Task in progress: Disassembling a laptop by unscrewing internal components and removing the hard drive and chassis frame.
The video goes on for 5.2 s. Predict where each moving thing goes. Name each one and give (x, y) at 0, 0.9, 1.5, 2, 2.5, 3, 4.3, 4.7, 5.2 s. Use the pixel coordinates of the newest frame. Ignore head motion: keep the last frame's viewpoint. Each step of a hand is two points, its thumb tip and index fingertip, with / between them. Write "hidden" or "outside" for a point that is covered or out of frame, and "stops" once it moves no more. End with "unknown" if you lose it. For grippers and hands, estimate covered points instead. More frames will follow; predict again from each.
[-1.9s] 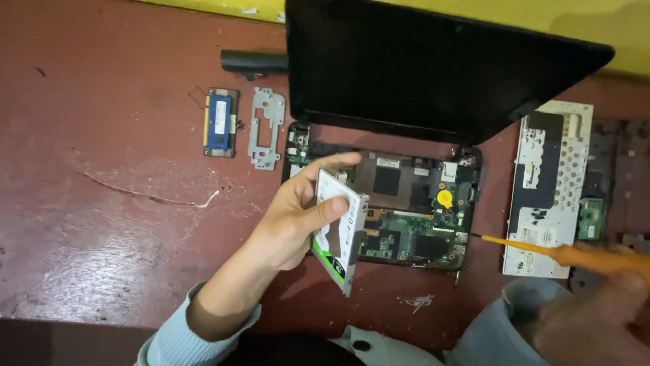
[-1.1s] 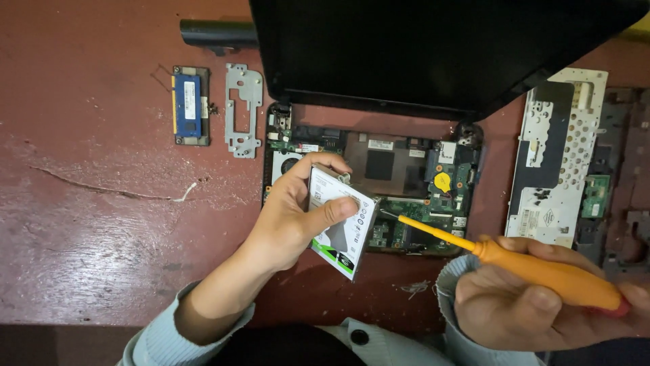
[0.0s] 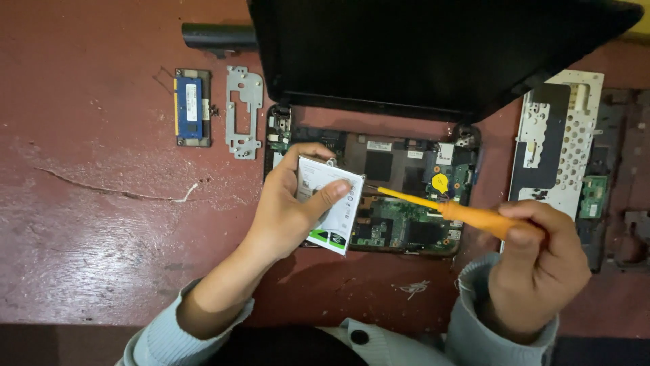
white and green hard drive: (328, 204) (318, 207) (320, 207) (317, 206) (316, 206) (315, 205) (312, 206) (309, 204) (307, 202)
orange screwdriver with red cap: (462, 213) (454, 207) (460, 200) (450, 206) (447, 211) (447, 208) (452, 201) (446, 201) (444, 203)
left hand: (344, 188)/(332, 162) (335, 189)/(318, 163) (337, 191)/(320, 167) (334, 189)/(317, 166) (333, 188)/(314, 165) (331, 187)/(313, 165) (329, 189)/(309, 166) (328, 187)/(307, 165) (326, 185)/(305, 162)
right hand: (526, 228)/(513, 213) (528, 211)/(532, 173) (498, 216)/(549, 172) (535, 212)/(519, 167) (512, 206)/(518, 168) (481, 231)/(499, 222) (501, 218)/(506, 190) (529, 219)/(505, 189) (495, 221)/(498, 192)

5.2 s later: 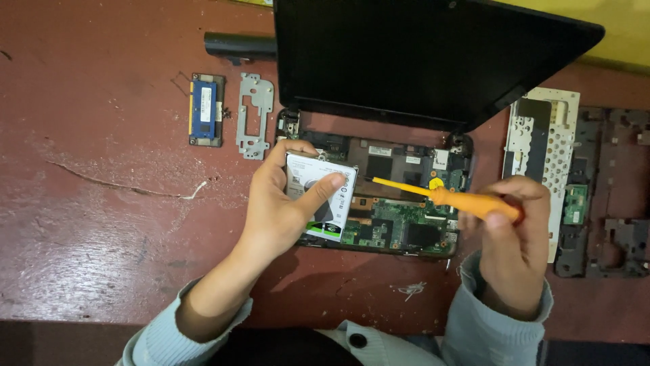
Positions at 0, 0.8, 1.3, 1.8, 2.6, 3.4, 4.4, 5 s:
white and green hard drive: (319, 196) (323, 198) (323, 198) (323, 200) (339, 220) (351, 228) (357, 222) (346, 207)
orange screwdriver with red cap: (448, 197) (450, 197) (450, 199) (499, 206) (474, 218) (494, 211) stops
tiny metal screw: hidden hidden hidden hidden (382, 197) (397, 214) (401, 209) (403, 213)
left hand: (338, 181)/(318, 160) (341, 184)/(322, 164) (341, 184)/(321, 162) (340, 184)/(320, 162) (361, 207)/(345, 185) (375, 221)/(361, 200) (375, 212)/(358, 187) (363, 200)/(344, 165)
right hand: (493, 216)/(495, 190) (497, 219)/(505, 183) (504, 210)/(492, 192) (544, 214)/(558, 203) (467, 171)/(493, 202) (398, 215)/(399, 214) (406, 209)/(407, 209) (406, 212)/(406, 211)

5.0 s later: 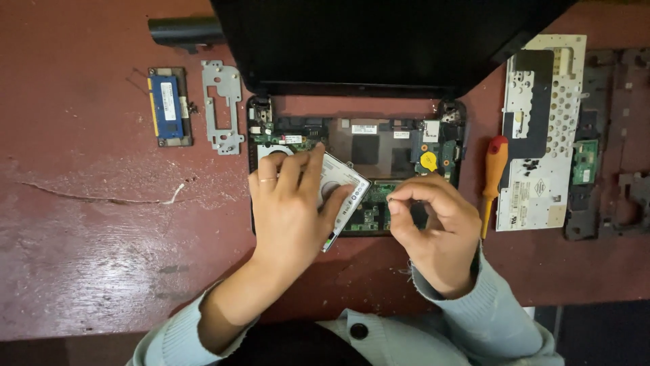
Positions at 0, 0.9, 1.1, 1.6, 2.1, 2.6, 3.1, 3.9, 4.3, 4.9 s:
white and green hard drive: (330, 195) (329, 198) (329, 198) (329, 198) (329, 198) (332, 201) (334, 198) (320, 175) (322, 184) (310, 170)
orange screwdriver with red cap: (492, 185) (492, 185) (492, 185) (495, 182) (497, 179) (500, 177) (481, 176) (506, 219) (486, 228) (469, 217)
left hand: (348, 186)/(320, 152) (356, 208)/(359, 209) (239, 193)/(239, 203) (168, 172)/(169, 173) (167, 180)/(169, 163) (343, 211)/(299, 157) (356, 207)/(309, 173) (336, 215)/(323, 144) (338, 221)/(321, 147) (331, 205)/(301, 137)
right hand: (391, 196)/(391, 195) (389, 210)/(384, 212) (418, 196)/(413, 194) (454, 161)/(447, 163) (477, 157)/(473, 157) (498, 160)/(510, 145) (473, 172)/(492, 155) (534, 220)/(606, 191) (520, 236)/(587, 208) (556, 253)/(554, 200)

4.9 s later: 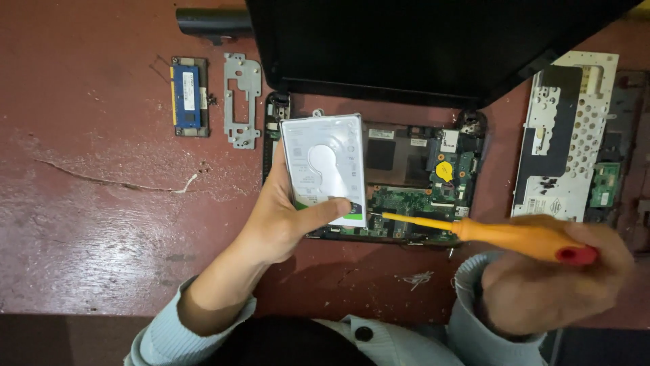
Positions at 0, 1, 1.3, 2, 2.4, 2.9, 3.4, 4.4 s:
white and green hard drive: (325, 171) (310, 167) stops
orange screwdriver with red cap: (485, 233) (463, 220) (460, 221) (457, 222) (458, 222) (459, 223) (458, 224) (457, 216)
left hand: (343, 208)/(319, 136) (330, 204)/(302, 133) (331, 205)/(304, 132) (329, 204)/(303, 132) stops
right hand: (577, 280)/(578, 224) (528, 236)/(535, 202) (513, 230)/(539, 190) (525, 229)/(533, 178) (530, 247)/(543, 178) (576, 247)/(537, 178) (537, 203)/(519, 213) (505, 229)/(522, 197)

